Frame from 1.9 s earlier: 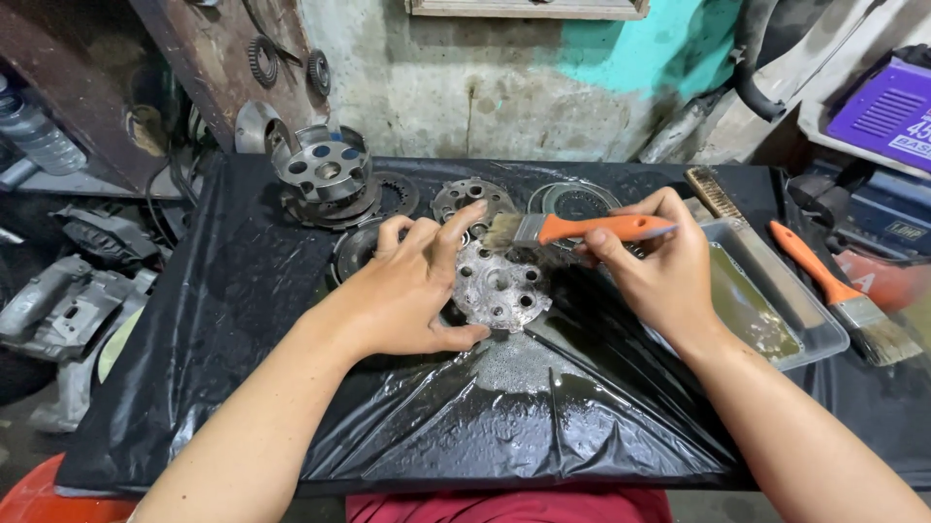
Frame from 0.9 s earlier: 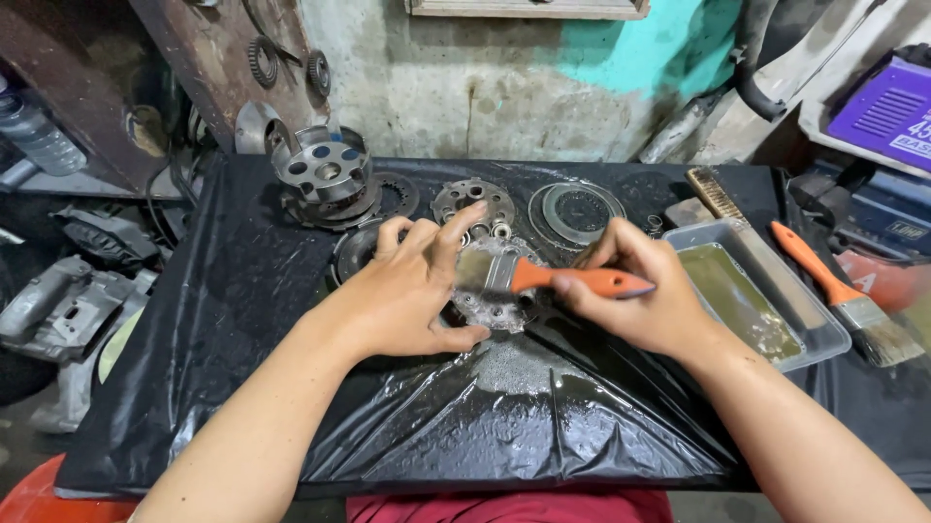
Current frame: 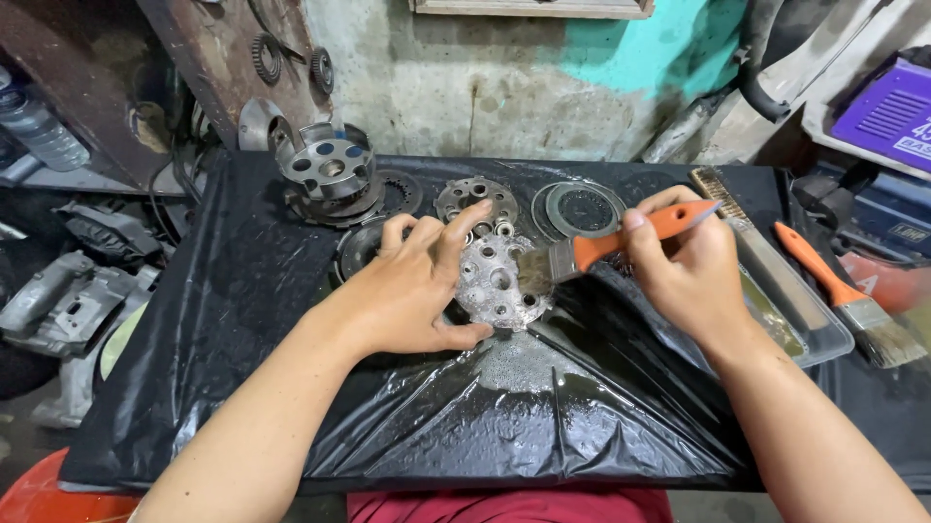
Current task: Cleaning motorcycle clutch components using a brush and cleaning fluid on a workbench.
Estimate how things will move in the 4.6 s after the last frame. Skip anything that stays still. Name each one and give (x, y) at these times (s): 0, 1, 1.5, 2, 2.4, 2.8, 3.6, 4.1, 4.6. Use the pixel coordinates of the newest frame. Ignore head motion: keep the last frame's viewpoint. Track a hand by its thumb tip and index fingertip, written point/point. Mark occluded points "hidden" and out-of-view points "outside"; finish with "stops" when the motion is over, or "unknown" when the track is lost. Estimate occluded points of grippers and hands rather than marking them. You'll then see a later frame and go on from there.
orange-handled paintbrush: (602, 247) (584, 261) (577, 268) (600, 258) (601, 239) (562, 251) (553, 285) (550, 287) (544, 287)
right hand: (632, 214)/(635, 227) (612, 223)/(607, 234) (595, 240)/(597, 245) (625, 224)/(621, 231) (622, 217)/(627, 219) (582, 260)/(577, 244) (566, 319)/(567, 304) (562, 311)/(535, 284) (555, 309)/(534, 285)

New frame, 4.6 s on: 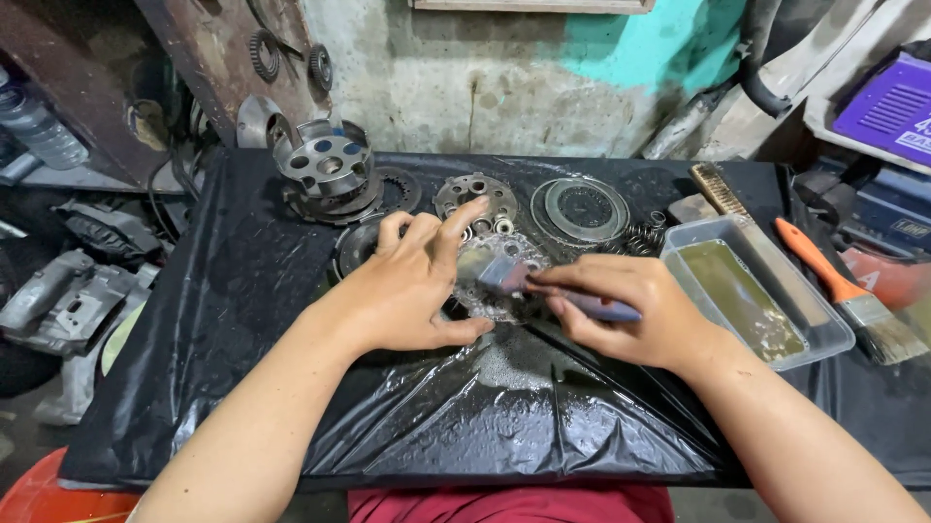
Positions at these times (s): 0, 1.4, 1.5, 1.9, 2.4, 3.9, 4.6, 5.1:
orange-handled paintbrush: (543, 285) (558, 274) (597, 267) (576, 268) (598, 262) (588, 247) (602, 234) (589, 241)
right hand: (554, 307)/(532, 282) (577, 279)/(568, 266) (615, 252)/(612, 253) (595, 256)/(591, 248) (619, 240)/(617, 236) (619, 226)/(624, 219) (637, 218)/(640, 214) (623, 233)/(623, 218)

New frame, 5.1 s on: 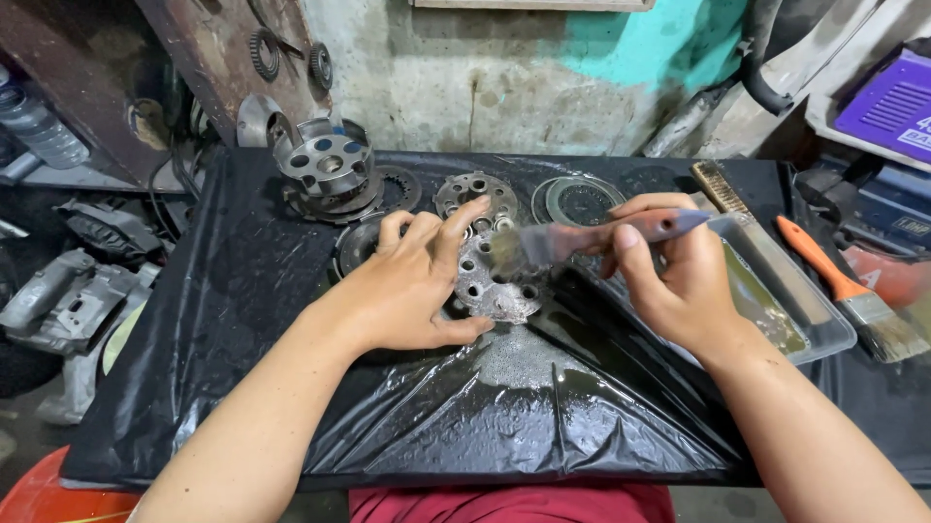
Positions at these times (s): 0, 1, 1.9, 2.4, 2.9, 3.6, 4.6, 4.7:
orange-handled paintbrush: (589, 240) (591, 243) (589, 248) (584, 251) (566, 246) (563, 250) (541, 279) (560, 248)
left hand: (489, 328)/(480, 205) (487, 332)/(482, 209) (487, 331)/(480, 207) (486, 331)/(479, 207) (488, 331)/(482, 206) (489, 332)/(480, 206) (489, 330)/(465, 245) (490, 329)/(477, 208)
right hand: (624, 232)/(623, 217) (627, 221)/(635, 209) (619, 220)/(631, 212) (609, 226)/(619, 218) (590, 241)/(605, 225) (579, 263)/(624, 254) (561, 294)/(595, 280) (567, 271)/(607, 264)

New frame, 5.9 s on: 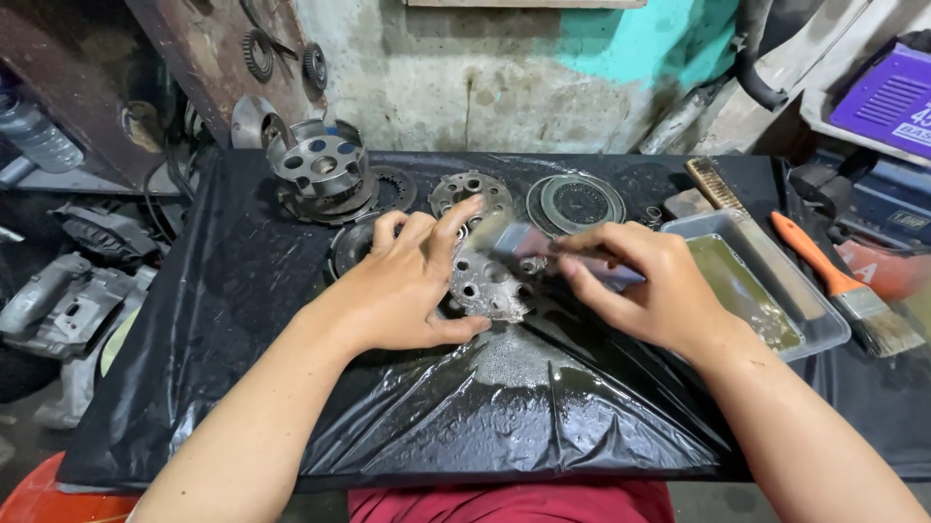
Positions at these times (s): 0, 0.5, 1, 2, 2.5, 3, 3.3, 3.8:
orange-handled paintbrush: (556, 253) (557, 272) (545, 278) (574, 263) (571, 262) (584, 254) (597, 225) (594, 224)
right hand: (566, 271)/(561, 253) (570, 286)/(571, 276) (575, 285)/(566, 258) (603, 233)/(597, 240) (605, 232)/(601, 235) (613, 224)/(615, 225) (624, 219)/(643, 203) (609, 225)/(621, 210)

